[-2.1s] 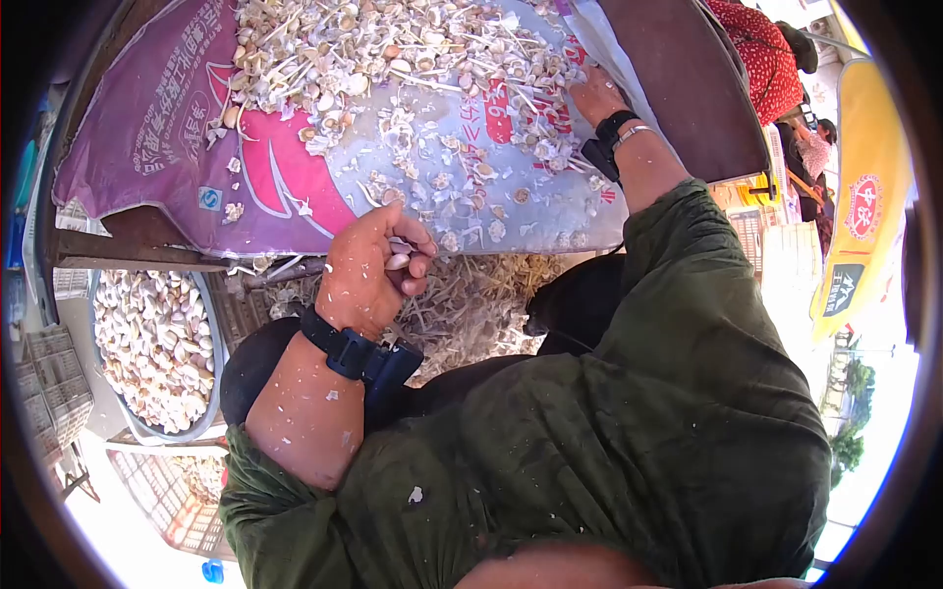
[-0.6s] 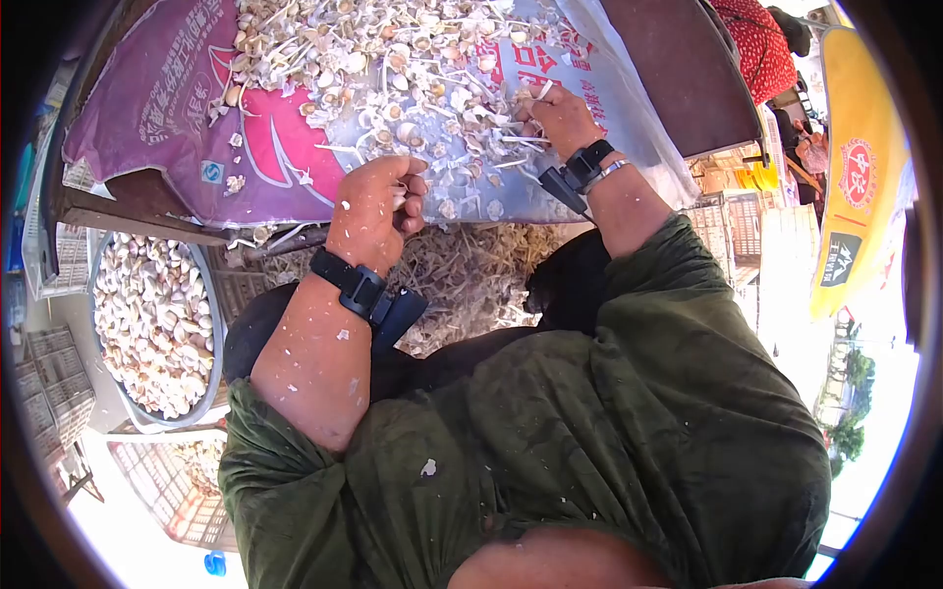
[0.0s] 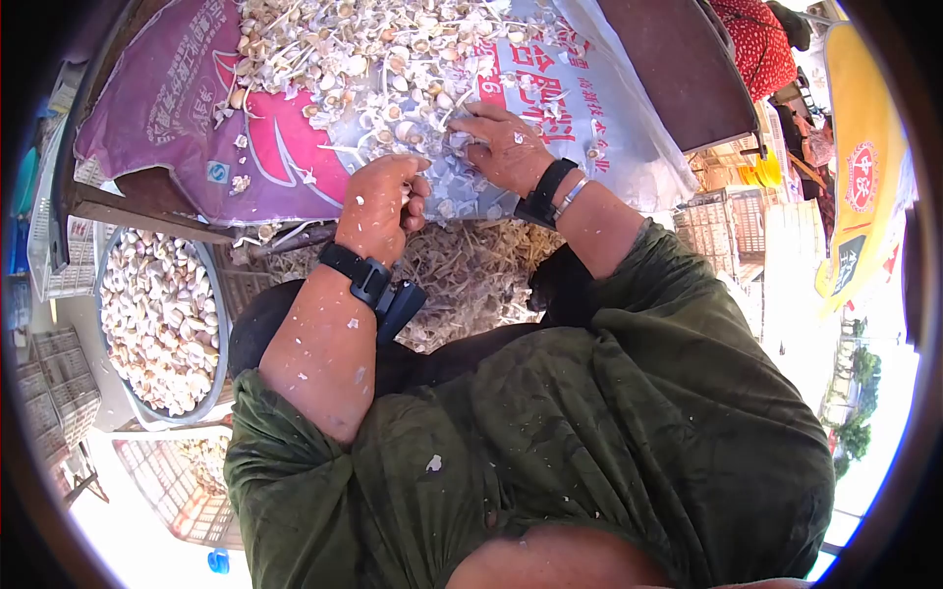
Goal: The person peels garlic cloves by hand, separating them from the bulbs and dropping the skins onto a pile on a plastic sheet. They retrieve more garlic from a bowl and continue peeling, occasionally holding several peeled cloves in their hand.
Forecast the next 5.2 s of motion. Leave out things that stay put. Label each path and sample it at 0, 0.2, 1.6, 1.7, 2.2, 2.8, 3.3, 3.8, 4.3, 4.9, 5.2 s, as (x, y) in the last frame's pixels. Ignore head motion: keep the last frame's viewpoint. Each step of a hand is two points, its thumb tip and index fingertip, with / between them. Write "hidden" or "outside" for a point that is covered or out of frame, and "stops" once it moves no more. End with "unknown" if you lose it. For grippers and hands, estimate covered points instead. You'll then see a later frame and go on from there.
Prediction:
handful of peeled garlic cloves: (405, 191) (402, 196) (395, 212) (399, 209) (379, 284) (395, 245) (403, 225) (414, 196) (417, 208) (413, 217) (415, 216)
white garlic clove: hidden hidden (445, 127) (427, 159) (430, 243) hidden hidden hidden hidden hidden hidden
white garlic clove: hidden hidden hidden hidden hidden hidden hidden (479, 62) (451, 97) hidden hidden
left hand: (411, 163)/(423, 166) (407, 165)/(420, 171) (404, 175)/(415, 185) (408, 176)/(417, 185) (399, 223)/(443, 228) outside (393, 185)/(421, 196) (411, 157)/(433, 185) (420, 172)/(433, 192) (416, 176)/(432, 201) (418, 178)/(439, 206)
right hand: (469, 149)/(460, 122) (495, 130)/(479, 113) (447, 129)/(446, 123) (435, 159)/(439, 157) (413, 128)/(408, 121) (406, 139)/(406, 133) (436, 169)/(429, 155) (479, 65)/(476, 57) (463, 98)/(444, 83) (712, 504)/(632, 530) (700, 449)/(615, 461)

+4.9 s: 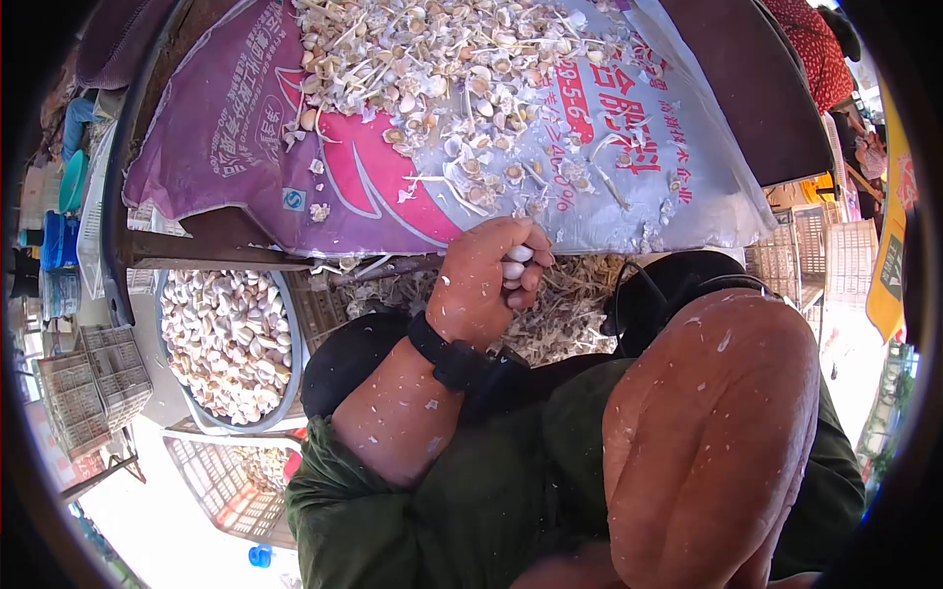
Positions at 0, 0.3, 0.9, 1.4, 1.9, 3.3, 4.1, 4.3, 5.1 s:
handful of peeled garlic cloves: (514, 265) (518, 266) (511, 251) (498, 261) (508, 257) (483, 278) (506, 239) (521, 253) (427, 402)
garlic clove with loose skin: hidden hidden hidden hidden hidden hidden (546, 163) (549, 225) (448, 360)
left hand: (518, 223)/(534, 250) (522, 227)/(542, 257) (497, 208)/(532, 213) (509, 220)/(527, 219) (508, 208)/(525, 221) (478, 219)/(525, 238) (505, 193)/(523, 193) (528, 207)/(541, 214) (417, 359)/(457, 343)
right hand: (757, 574)/outside (763, 550)/(717, 566) (545, 144)/(536, 126) (539, 93)/(540, 87) (565, 126)/(544, 137) (505, 98)/(499, 74) (570, 161)/(549, 150) (564, 231)/(546, 220) (566, 293)/(555, 278)

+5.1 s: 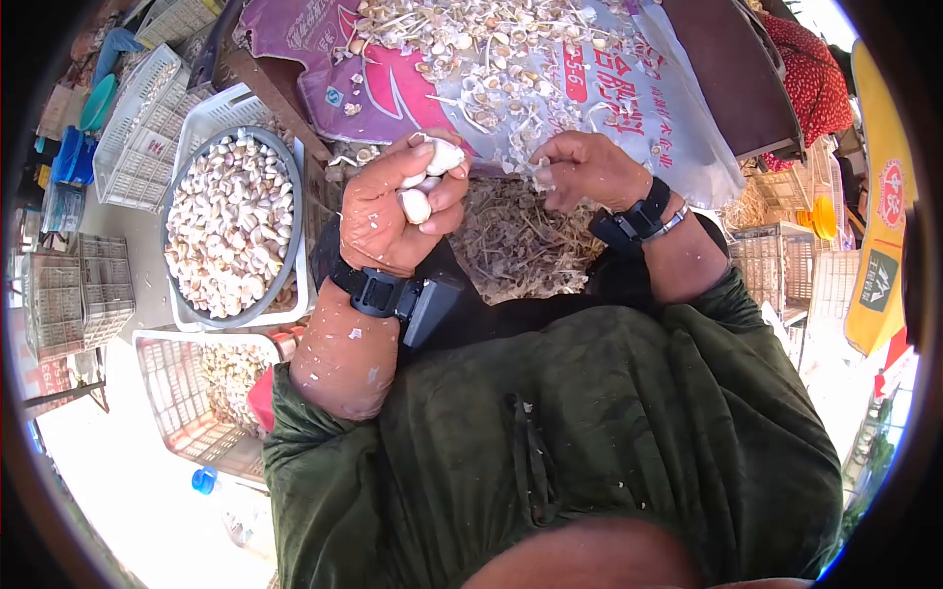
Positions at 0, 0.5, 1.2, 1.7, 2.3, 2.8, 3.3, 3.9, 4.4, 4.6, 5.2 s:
handful of peeled garlic cloves: (418, 194) (515, 388) (431, 304) (255, 286) hidden hidden hidden hidden hidden hidden hidden
garlic clove with loose skin: (443, 155) (571, 462) (460, 332) (283, 254) hidden hidden hidden hidden hidden hidden hidden
left hand: (421, 146)/(453, 143) (511, 515)/(608, 497) (393, 381)/(462, 372) (251, 257)/(300, 241) (190, 245)/(182, 234) (463, 185)/(486, 189) (489, 155)/(492, 155) (471, 125)/(476, 132) (479, 121)/(488, 121) (477, 125)/(488, 122) (473, 118)/(485, 119)
right hand: (545, 177)/(538, 171) (562, 127)/(565, 121) (550, 91)/(542, 89) (546, 107)/(548, 99) (517, 145)/(522, 135) (490, 195)/(490, 191) (542, 196)/(546, 188) (534, 79)/(521, 67) (541, 87)/(536, 82) (547, 76)/(539, 76) (506, 45)/(501, 39)

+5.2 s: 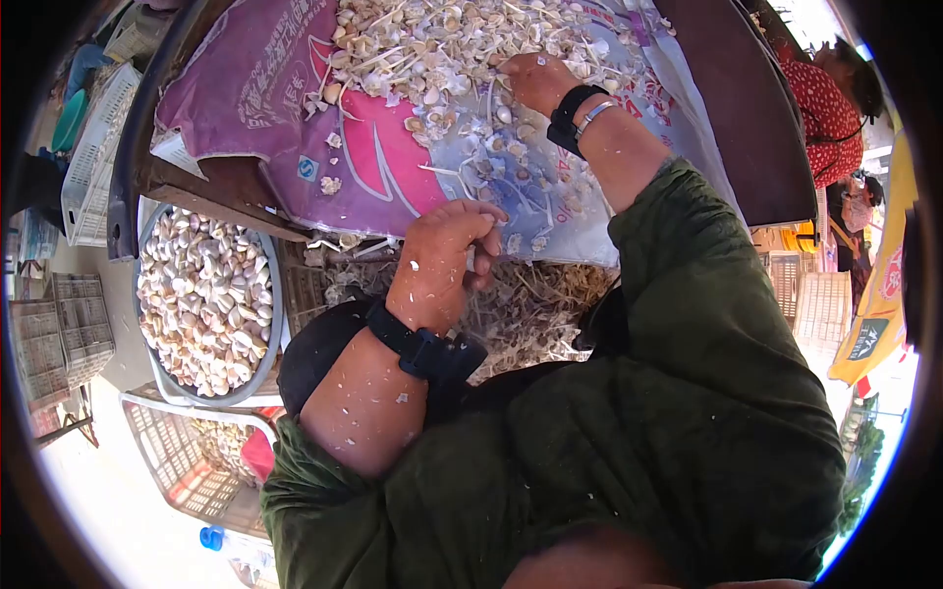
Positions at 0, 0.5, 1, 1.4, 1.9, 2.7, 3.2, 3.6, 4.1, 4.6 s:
handful of peeled garlic cloves: hidden hidden hidden (514, 280) (513, 267) (516, 298) (499, 309) (487, 308) (524, 417) (269, 465)
garlic piece with dry stalk: hidden (550, 115) (607, 302) hidden hidden hidden hidden hidden hidden hidden
white garlic clove: hidden hidden hidden hidden hidden (559, 251) (562, 299) (563, 344) (563, 408) hidden
left hand: (485, 222)/(498, 219) (496, 217)/(504, 222) (563, 274)/(566, 279) (520, 220)/(552, 256) (528, 227)/(541, 249) (529, 256)/(541, 272) (501, 265)/(515, 293) (488, 266)/(505, 286) (495, 331)/(556, 363) (227, 458)/(252, 445)
right hand: (508, 87)/(501, 77) (530, 153)/(516, 142) (589, 272)/(576, 266) (585, 201)/(574, 196) (618, 86)/(609, 75) (569, 258)/(548, 241) outside outside (576, 431)/(552, 418) (565, 465)/(554, 455)

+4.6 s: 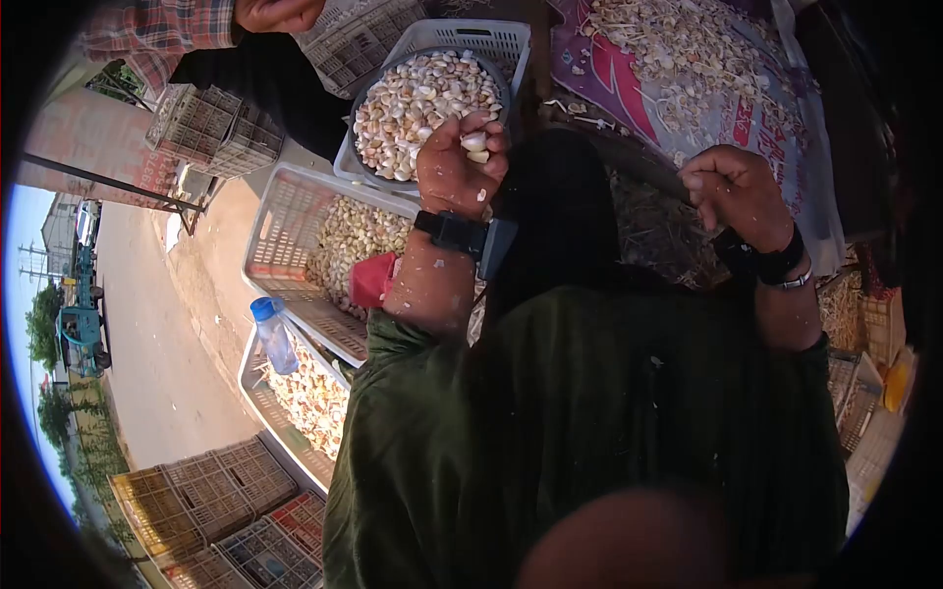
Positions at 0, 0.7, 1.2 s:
left hand: (451, 121)/(482, 119) (334, 194)/(350, 179) (383, 74)/(378, 18)
right hand: (693, 180)/(687, 182) (660, 225)/(649, 213) (668, 249)/(659, 236)

